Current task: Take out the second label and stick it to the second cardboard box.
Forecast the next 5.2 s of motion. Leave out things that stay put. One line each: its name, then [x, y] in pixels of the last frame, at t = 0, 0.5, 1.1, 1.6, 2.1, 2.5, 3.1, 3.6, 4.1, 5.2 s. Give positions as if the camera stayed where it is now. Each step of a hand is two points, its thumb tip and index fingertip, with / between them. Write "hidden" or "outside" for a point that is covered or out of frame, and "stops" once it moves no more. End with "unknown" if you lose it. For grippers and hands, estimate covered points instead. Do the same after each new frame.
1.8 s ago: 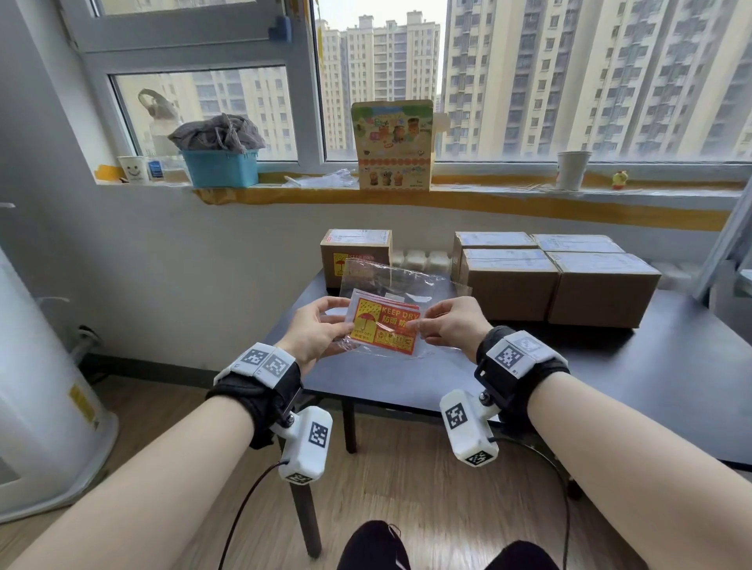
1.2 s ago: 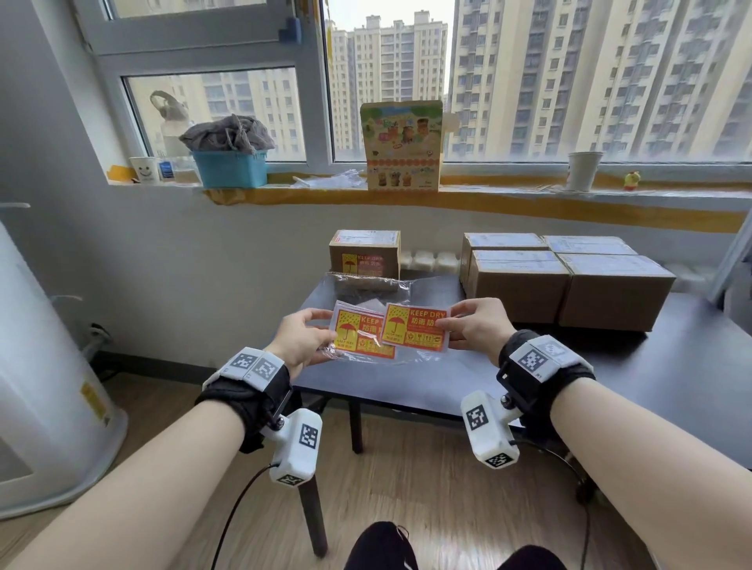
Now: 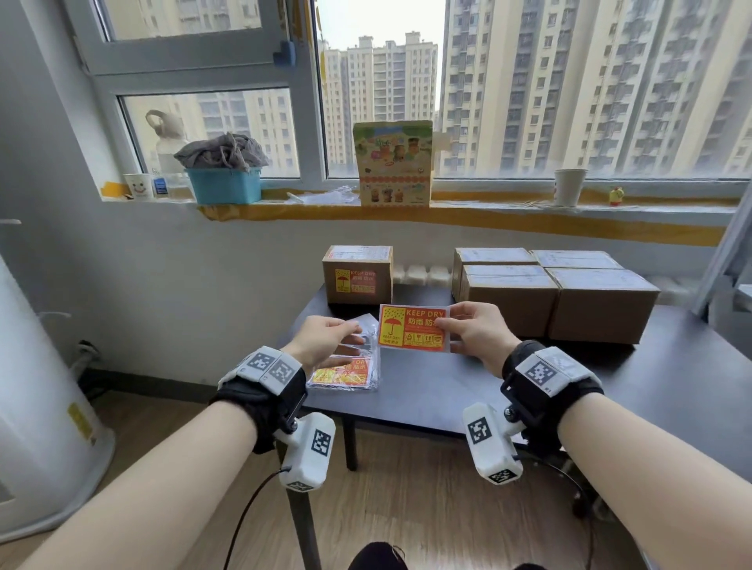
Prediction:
red and yellow keep-dry label: [412, 328] [409, 326] [405, 328] [414, 328] [424, 317] [425, 304] [421, 295] [420, 303] [436, 316] [515, 327]
white label backing paper: hidden hidden hidden hidden [405, 313] [381, 306] [348, 302] [349, 325] stops
left hand: [356, 322]/[361, 334] [384, 328]/[384, 329] [410, 311]/[410, 323] [417, 317]/[415, 323] [397, 318]/[403, 321] [358, 306]/[361, 307] [326, 304]/[327, 303] [324, 305]/[327, 302] [419, 319]/[422, 320] [487, 328]/[489, 328]
right hand: [434, 321]/[437, 317] [437, 315]/[448, 300] [413, 327]/[403, 322] [422, 315]/[411, 319] [433, 314]/[432, 319] [444, 301]/[439, 302] [434, 292]/[429, 295] [431, 299]/[428, 302] [442, 312]/[442, 317] [537, 329]/[546, 326]

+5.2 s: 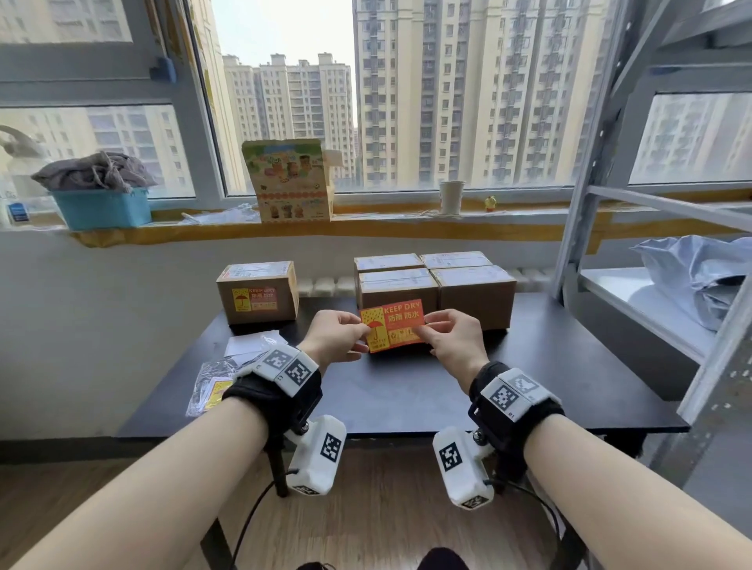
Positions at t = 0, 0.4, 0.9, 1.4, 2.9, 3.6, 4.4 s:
red and yellow keep-dry label: [392, 326] [402, 323] [403, 314] [400, 314] stops
left hand: [368, 329]/[369, 329] [382, 330]/[379, 326] [388, 313]/[383, 315] [385, 309]/[376, 314] [379, 302]/[359, 305] [375, 302]/[365, 302] [352, 267]/[377, 287]
right hand: [412, 325]/[420, 321] [421, 324]/[427, 326] [420, 315]/[425, 318] [417, 312]/[421, 316] [421, 307]/[428, 316] [421, 309]/[438, 295] [434, 248]/[429, 260]

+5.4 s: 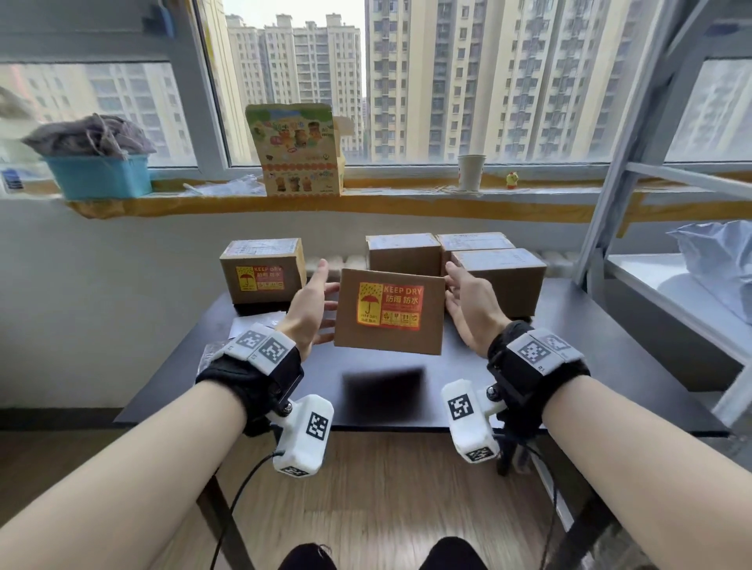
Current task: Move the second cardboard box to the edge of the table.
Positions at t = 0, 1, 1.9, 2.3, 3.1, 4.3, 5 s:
small cardboard box: [390, 311] [401, 336] stops
left hand: [324, 260]/[353, 287] [347, 287]/[359, 312] [385, 326]/[379, 304] [384, 324]/[377, 300] [373, 298]/[368, 298] [380, 287]/[373, 303] [365, 291]/[361, 309]
right hand: [445, 269]/[430, 275] [439, 294]/[422, 306] [386, 358]/[404, 293] [391, 358]/[411, 292] [399, 289]/[408, 305] [404, 284]/[406, 297] [426, 287]/[427, 305]

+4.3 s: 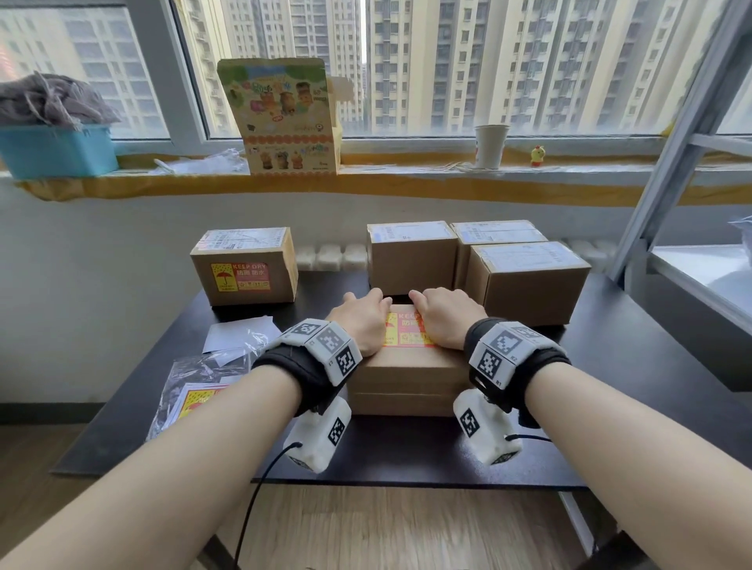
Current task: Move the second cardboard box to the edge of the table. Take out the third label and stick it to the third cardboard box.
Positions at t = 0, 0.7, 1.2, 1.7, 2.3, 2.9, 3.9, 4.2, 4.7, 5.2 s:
clear plastic bag of labels: [196, 390] [196, 390] [196, 390] [196, 390] [196, 390] [196, 390] [196, 390] [196, 390] [151, 440] [176, 431]
red and yellow keep-dry label: [404, 329] [409, 331] [406, 336] [405, 326] [332, 286] [311, 302] [306, 309] stops
small cardboard box: [407, 360] [407, 360] [412, 369] [409, 344] [333, 286] [311, 292] [296, 291] stops
red and yellow keep-dry label: [200, 401] [200, 401] [200, 401] [200, 401] [200, 401] [200, 401] [200, 401] [200, 401] [202, 419] [228, 406]
left hand: [385, 294]/[376, 312] [367, 300]/[362, 319] [355, 325]/[357, 336] [340, 340]/[350, 325] [255, 297]/[280, 280] [258, 306]/[270, 294] [159, 387]/[178, 367] [157, 408]/[175, 392] [175, 411]/[173, 391] [192, 405]/[195, 358]
right hand: [415, 290]/[416, 303] [443, 295]/[443, 315] [457, 310]/[459, 323] [466, 337]/[454, 331] [386, 295]/[383, 274] [360, 309]/[363, 290] [286, 379]/[298, 346] [256, 392]/[279, 357] [247, 371]/[256, 373] [297, 355]/[294, 343]

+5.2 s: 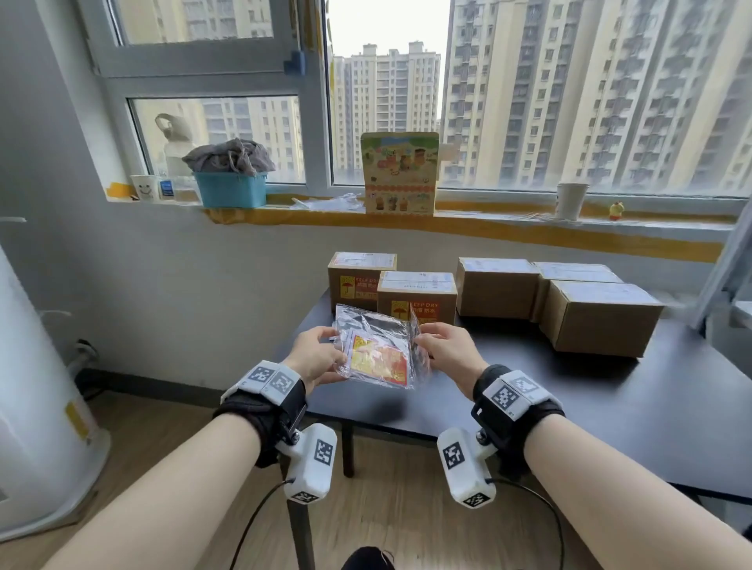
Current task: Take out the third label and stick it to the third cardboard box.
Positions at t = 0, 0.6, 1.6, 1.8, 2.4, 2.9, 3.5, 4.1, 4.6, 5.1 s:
clear plastic bag of labels: [377, 350] [439, 326] [436, 322] [437, 323] [417, 322] [407, 325] [394, 328] [347, 336] [378, 361] [378, 361]
red and yellow keep-dry label: [378, 360] [415, 340] [409, 338] [410, 339] [394, 336] [389, 340] [395, 341] [418, 340] [418, 333] [453, 334]
left hand: [343, 363]/[343, 333] [377, 342]/[377, 318] [377, 328]/[373, 312] [378, 329]/[375, 318] [364, 330]/[364, 319] [360, 333]/[359, 321] [353, 341]/[351, 327] [312, 360]/[310, 348] [318, 338]/[310, 325] [424, 334]/[422, 336]
right hand: [418, 337]/[413, 331] [457, 327]/[438, 302] [471, 341]/[442, 323] [468, 345]/[438, 323] [427, 326]/[431, 328] [414, 327]/[420, 334] [418, 341]/[424, 337] [440, 337]/[442, 332] [441, 327]/[442, 326] [475, 326]/[476, 323]

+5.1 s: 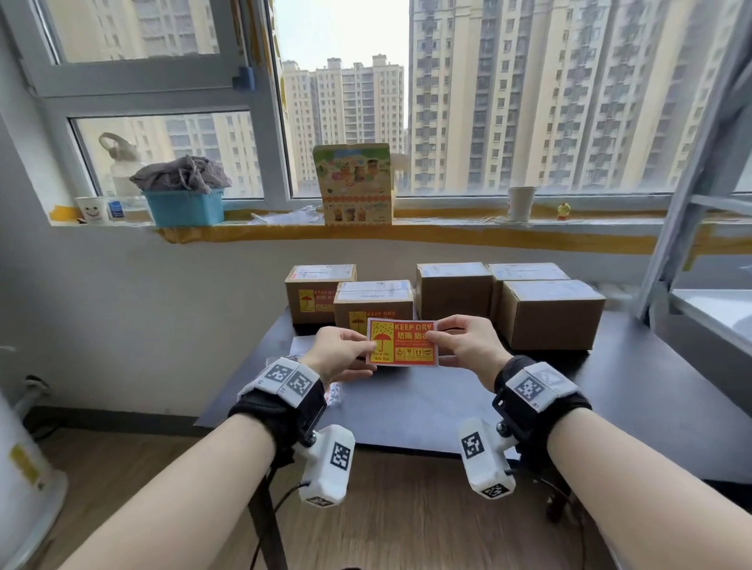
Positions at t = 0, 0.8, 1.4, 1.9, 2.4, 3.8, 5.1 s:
red and yellow keep-dry label: [402, 342] [409, 351] [409, 347] [403, 346] [414, 347] [399, 321] [498, 336]
white label backing paper: hidden hidden [408, 342] [402, 343] [406, 354] [293, 344] [305, 359]
left hand: [376, 344]/[375, 346] [415, 337]/[412, 343] [416, 335]/[413, 342] [412, 334]/[410, 341] [410, 341]/[407, 341] [272, 358]/[270, 350] [497, 310]/[492, 331]
right hand: [426, 332]/[428, 329] [419, 344]/[409, 343] [416, 335]/[408, 343] [410, 343]/[405, 341] [420, 341]/[413, 345] [416, 316]/[408, 319] [504, 327]/[493, 332]

